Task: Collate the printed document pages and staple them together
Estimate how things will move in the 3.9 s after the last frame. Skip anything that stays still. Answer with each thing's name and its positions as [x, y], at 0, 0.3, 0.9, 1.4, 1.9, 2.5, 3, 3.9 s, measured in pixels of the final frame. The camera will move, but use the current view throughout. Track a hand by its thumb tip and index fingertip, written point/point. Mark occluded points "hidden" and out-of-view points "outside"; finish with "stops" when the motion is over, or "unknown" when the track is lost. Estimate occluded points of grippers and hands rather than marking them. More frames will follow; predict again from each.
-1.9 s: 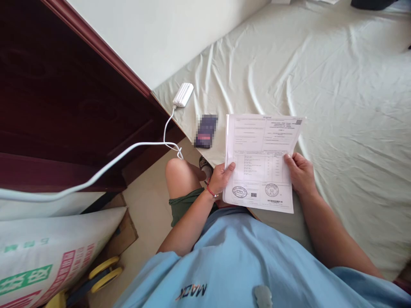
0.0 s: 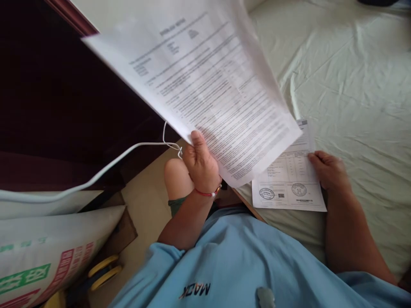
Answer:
stack of printed document pages: [288, 171] [287, 156] [289, 172] [300, 168] [287, 170] [278, 170] [272, 179] [274, 189]
left hand: [196, 129]/[214, 130] [256, 147]/[260, 162] [264, 163]/[264, 173] [257, 166]/[247, 163] [261, 161]/[262, 158] [252, 157]/[259, 155] [257, 166]/[263, 171] [261, 166]/[267, 172]

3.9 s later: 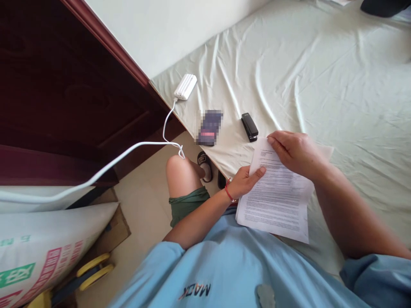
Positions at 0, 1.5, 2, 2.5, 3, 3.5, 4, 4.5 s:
stack of printed document pages: [279, 190] [277, 189] [281, 175] [283, 176] [286, 168] [287, 169] [286, 167] [285, 172]
left hand: [267, 167]/[270, 173] [259, 175]/[262, 180] [259, 168]/[265, 168] [260, 167]/[266, 167] [263, 167]/[267, 167] [258, 168]/[262, 167] [263, 169]/[270, 165] [268, 169]/[271, 168]
right hand: [268, 139]/[268, 150] [262, 140]/[265, 146] [260, 131]/[260, 135] [261, 129]/[260, 131] [277, 124]/[278, 125] [281, 118]/[279, 122] [290, 133]/[290, 124] [270, 137]/[251, 126]

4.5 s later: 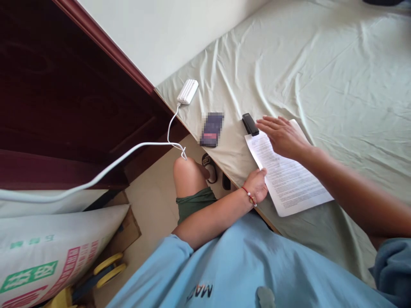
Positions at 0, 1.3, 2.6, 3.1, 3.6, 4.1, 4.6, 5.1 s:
stack of printed document pages: [288, 170] [283, 193] [275, 194] stops
black stapler: [250, 124] [267, 131] [273, 131] stops
left hand: [271, 168]/[274, 167] [265, 181]/[265, 185] [254, 179]/[254, 184] [252, 179]/[252, 186] [257, 183]/[253, 183] [252, 180]/[252, 187] stops
right hand: [272, 136]/[252, 126] [261, 128]/[258, 116] [293, 151]/[292, 154] [294, 153]/[292, 156] [296, 152]/[291, 152] [293, 152]/[293, 156] [295, 152]/[289, 154] [295, 152]/[288, 153]

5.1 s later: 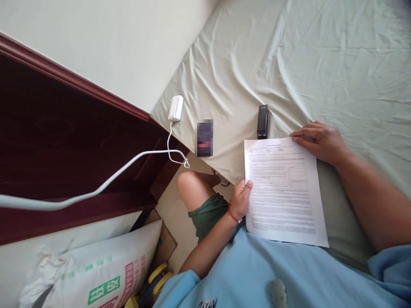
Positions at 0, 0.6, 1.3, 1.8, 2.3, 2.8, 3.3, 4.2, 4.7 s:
stack of printed document pages: [284, 190] [283, 190] [284, 190] [284, 190] [284, 190] [284, 190] [283, 190] [282, 189] [281, 182]
left hand: [252, 179]/[257, 184] [252, 180]/[257, 184] [252, 179]/[257, 183] [252, 179]/[257, 184] [252, 179]/[257, 184] [252, 179]/[257, 184] [252, 179]/[257, 183] [254, 177]/[256, 180] [257, 195]/[263, 197]
right hand: [293, 138]/[287, 140] [293, 138]/[288, 140] [294, 138]/[288, 140] [293, 138]/[288, 141] [293, 138]/[287, 140] [293, 138]/[288, 141] [292, 138]/[288, 141] [299, 134]/[295, 134] [304, 130]/[300, 131]

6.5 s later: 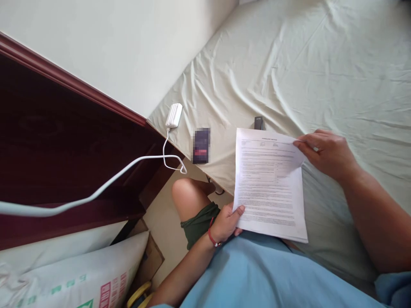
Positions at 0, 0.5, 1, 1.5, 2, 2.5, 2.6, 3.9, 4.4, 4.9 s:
stack of printed document pages: [270, 182] [269, 174] [274, 179] [275, 177] [274, 176] [269, 178] [269, 174] [278, 175] [270, 173] [270, 173]
left hand: [247, 205]/[251, 214] [252, 196]/[253, 197] [256, 203]/[256, 204] [254, 200]/[255, 203] [252, 197]/[252, 202] [253, 201]/[249, 199] [254, 200]/[252, 201] [254, 198]/[253, 203] [252, 197]/[252, 200] unknown
right hand: [297, 143]/[294, 147] [307, 191]/[299, 198] [314, 134]/[312, 133] [308, 135]/[313, 139] [308, 138]/[312, 138] [314, 156]/[307, 155] [303, 162]/[300, 162] [313, 134]/[322, 137] [316, 163]/[317, 166] [299, 158]/[287, 152]

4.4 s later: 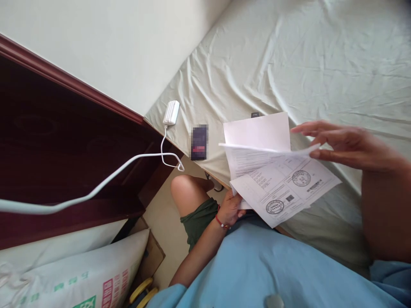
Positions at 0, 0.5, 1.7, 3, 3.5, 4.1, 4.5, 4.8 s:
stack of printed document pages: [266, 167] [266, 166] [273, 173] [272, 172] [272, 172] [270, 172] [266, 173] [263, 156]
right hand: [309, 155]/[311, 158] [294, 151]/[282, 146] [291, 133]/[299, 134] [291, 134]/[297, 138] [291, 134]/[296, 139] [312, 154]/[320, 160] unknown

